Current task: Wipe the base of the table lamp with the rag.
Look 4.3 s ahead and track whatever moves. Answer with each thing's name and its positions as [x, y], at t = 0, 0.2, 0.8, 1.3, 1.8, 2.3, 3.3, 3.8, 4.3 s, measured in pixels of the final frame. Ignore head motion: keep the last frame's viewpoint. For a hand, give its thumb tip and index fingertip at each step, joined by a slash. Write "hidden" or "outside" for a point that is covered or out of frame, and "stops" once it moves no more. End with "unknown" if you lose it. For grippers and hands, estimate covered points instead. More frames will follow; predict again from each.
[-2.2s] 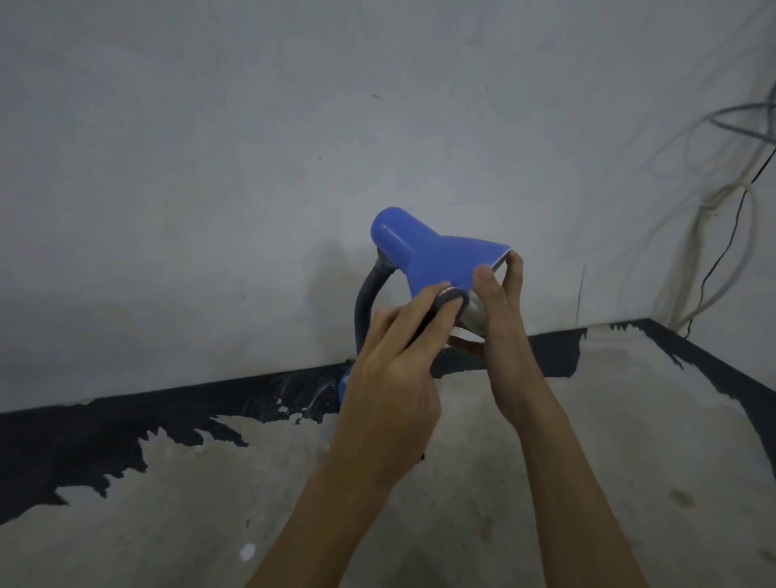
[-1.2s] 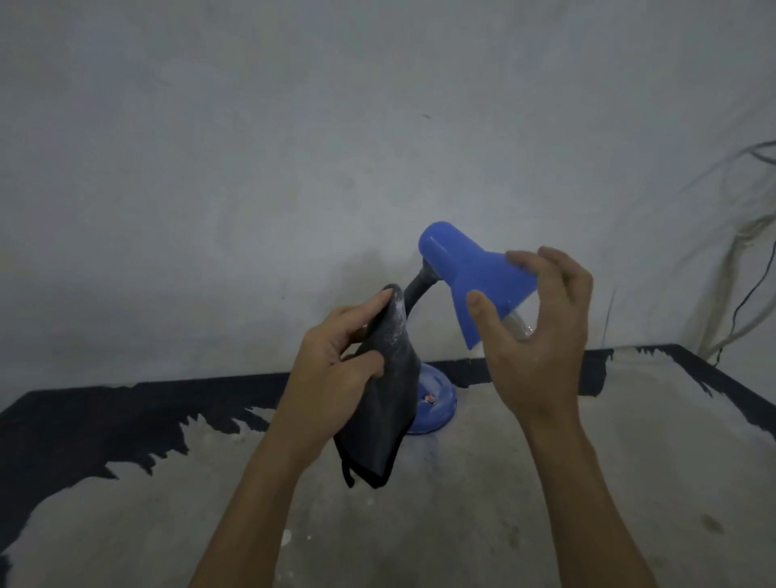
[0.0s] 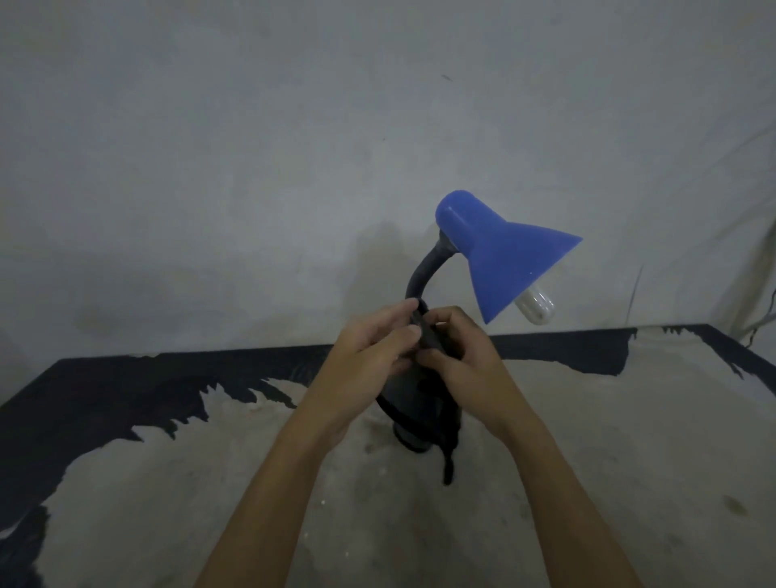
blue desk lamp: [473, 276] [473, 276] [474, 277] [442, 285] [424, 288] [424, 288] [426, 287] stops
dark grey rag: [420, 394] [468, 401] [481, 409] [480, 422] [463, 426] [475, 451] [471, 446] [452, 464] [452, 461]
left hand: [412, 328]/[420, 298] [395, 342]/[409, 332] [427, 396]/[390, 343] [417, 398]/[402, 361] [405, 407]/[377, 349] [409, 407]/[374, 345] [393, 425]/[363, 347] [358, 394]/[352, 348] [342, 380]/[343, 350]
right hand: [419, 347]/[417, 328] [466, 342]/[451, 333] [487, 369]/[478, 347] [478, 379]/[462, 363] [461, 372]/[443, 356] [438, 414]/[402, 393] [438, 397]/[415, 376] [400, 427]/[373, 399] [403, 417]/[380, 392]

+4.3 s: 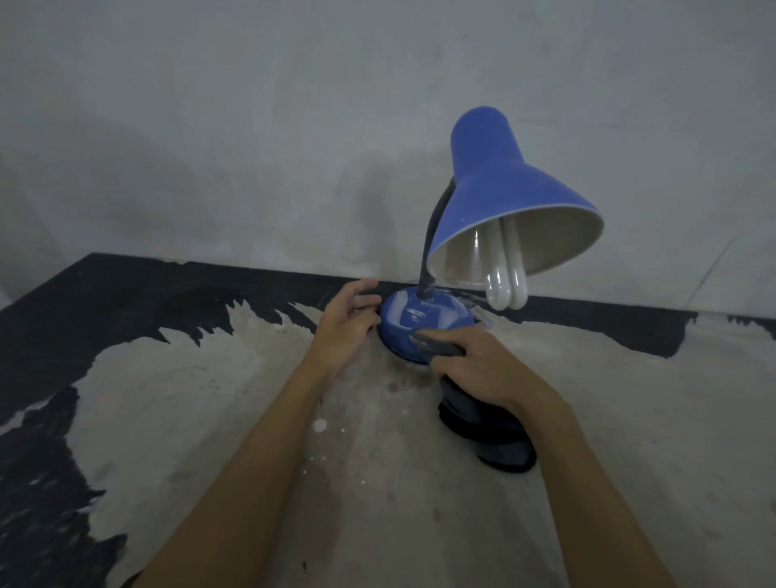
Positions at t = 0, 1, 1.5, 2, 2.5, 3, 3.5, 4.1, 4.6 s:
blue desk lamp: [486, 225] [502, 222] [502, 222] [500, 223] [500, 226] [497, 227] stops
dark grey rag: [479, 415] [389, 363] [334, 327] [378, 348] [404, 373] [435, 394] [455, 366] [500, 369] [427, 382]
left hand: [371, 316]/[376, 286] [394, 307]/[397, 302] [337, 284]/[329, 290] [376, 312]/[372, 319] [414, 338]/[398, 341] [447, 346]/[438, 352] [456, 316]/[447, 319] [400, 309]/[393, 296] [416, 332]/[393, 304]
right hand: [434, 363]/[412, 333] [393, 305]/[396, 275] [446, 309]/[441, 299] [437, 328]/[454, 311] [450, 321]/[463, 306] [484, 325]/[476, 319] [483, 317]/[486, 325] [502, 316]/[523, 310] [424, 340]/[443, 332]

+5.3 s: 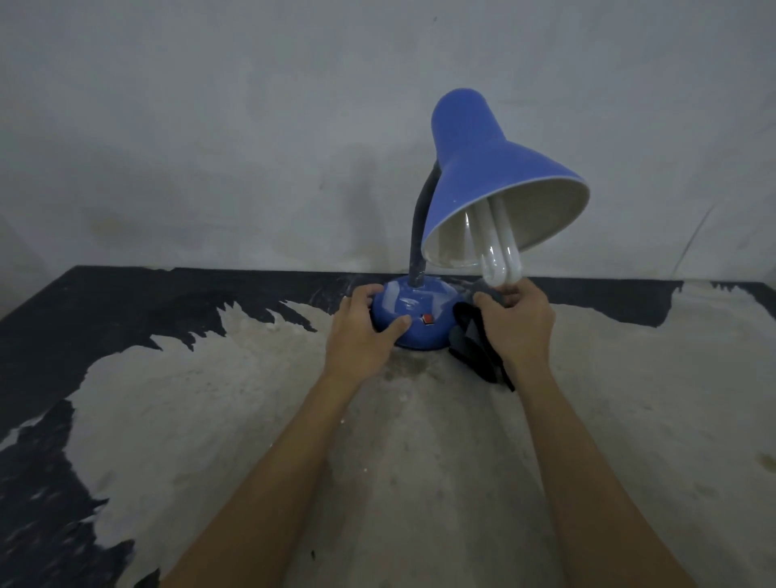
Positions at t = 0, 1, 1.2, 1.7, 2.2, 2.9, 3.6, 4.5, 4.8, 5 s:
blue desk lamp: [475, 209] [488, 203] [493, 201] [489, 206] [481, 208] stops
dark grey rag: [477, 343] [453, 317] [447, 306] [442, 302] [457, 330] [439, 304] [425, 322] [422, 316] [427, 317] [449, 312]
left hand: [412, 319]/[383, 293] [410, 319]/[381, 285] [410, 318]/[382, 283] [411, 318]/[378, 280] [411, 318]/[379, 282] [409, 318]/[382, 285] [381, 302]/[380, 282] [388, 311]/[381, 285] stops
right hand: [482, 293]/[493, 293] [457, 290]/[451, 287] [449, 282]/[441, 283] [440, 281]/[434, 286] [455, 302]/[435, 309] [430, 294]/[430, 281] [410, 323]/[409, 309] [416, 316]/[417, 308] [423, 318]/[427, 325] [441, 309]/[455, 329]

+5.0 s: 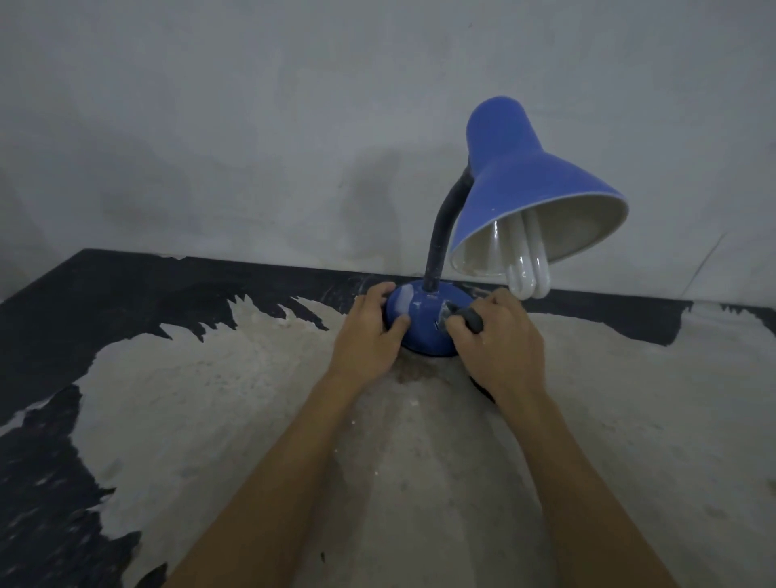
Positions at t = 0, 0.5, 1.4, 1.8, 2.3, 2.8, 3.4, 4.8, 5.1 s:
dark grey rag: [464, 319] [442, 322] [473, 339] [446, 312] [443, 340] [406, 324] [400, 274] [389, 283] [407, 286]
left hand: [405, 316]/[392, 286] [402, 316]/[391, 286] [404, 315]/[393, 285] [405, 314]/[397, 286] [376, 290]/[382, 280] [416, 283]/[411, 281] [412, 294]/[398, 261] [383, 283]/[382, 293] [408, 291]/[404, 274]
right hand: [457, 315]/[469, 336] [434, 325]/[432, 320] [476, 311]/[474, 310] [441, 298]/[436, 300] [438, 274]/[441, 304] [437, 258]/[424, 270] [463, 289]/[460, 292] [457, 309]/[452, 299] [454, 310]/[449, 300]

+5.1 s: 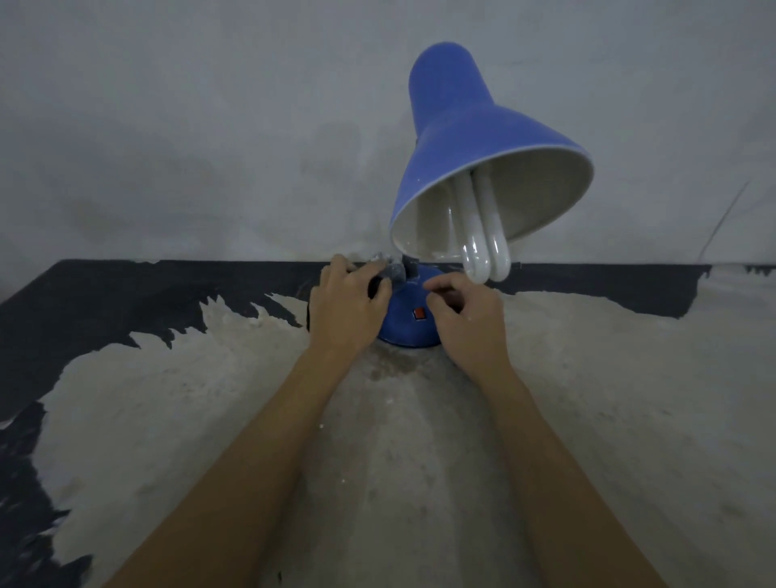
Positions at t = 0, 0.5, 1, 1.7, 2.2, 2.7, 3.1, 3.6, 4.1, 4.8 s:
dark grey rag: [383, 274] [394, 262] [389, 280] [419, 286] [387, 336] [435, 319] [455, 316] [423, 292] [417, 285] [432, 303]
left hand: [383, 279]/[380, 261] [387, 254]/[374, 243] [402, 289]/[400, 277] [421, 296]/[425, 274] [413, 299]/[425, 309] [411, 259]/[421, 261] [388, 291]/[391, 277] [385, 292]/[383, 261] [384, 291]/[384, 268] [387, 289]/[387, 266]
right hand: [433, 296]/[428, 285] [431, 298]/[424, 287] [427, 296]/[422, 287] [452, 280]/[443, 284] [460, 276]/[450, 283] [455, 278]/[452, 273] [453, 270]/[469, 285] [413, 294]/[408, 274] [418, 287]/[417, 272] [426, 267]/[450, 277]

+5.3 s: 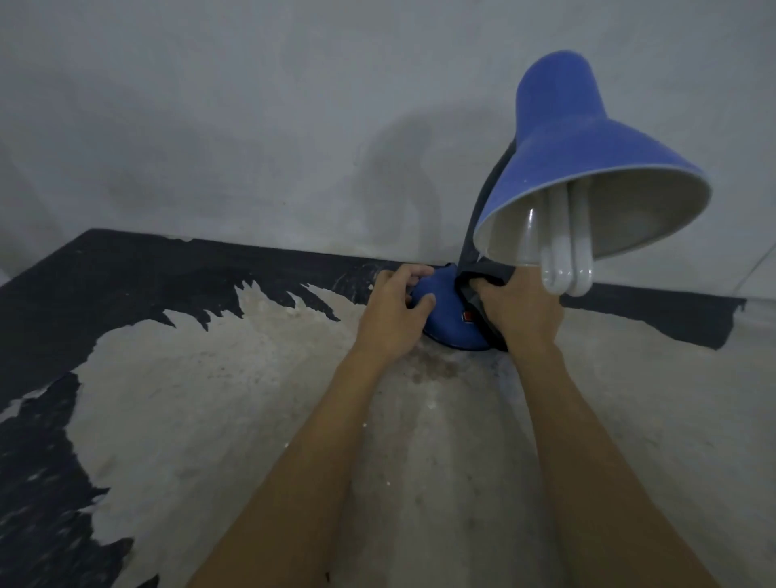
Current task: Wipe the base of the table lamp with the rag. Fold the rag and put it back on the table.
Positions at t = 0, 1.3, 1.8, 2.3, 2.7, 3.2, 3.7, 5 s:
blue desk lamp: [553, 189] [527, 199] [538, 210] stops
dark grey rag: [478, 303] [500, 329] [504, 352] [512, 424] [499, 418] [477, 394] [431, 402] [429, 346]
left hand: [431, 293]/[433, 270] [457, 321]/[442, 282] [420, 326]/[429, 314] [491, 385]/[482, 354] [510, 361]/[511, 328] [470, 331]/[495, 312] [454, 327]/[450, 320] [335, 297]/[340, 295]
right hand: [476, 272]/[504, 278] [505, 313]/[513, 288] [516, 332]/[519, 308] [520, 355]/[522, 349] [536, 330]/[539, 368] [536, 396]/[544, 370] [470, 388]/[503, 391] [583, 315]/[581, 300]

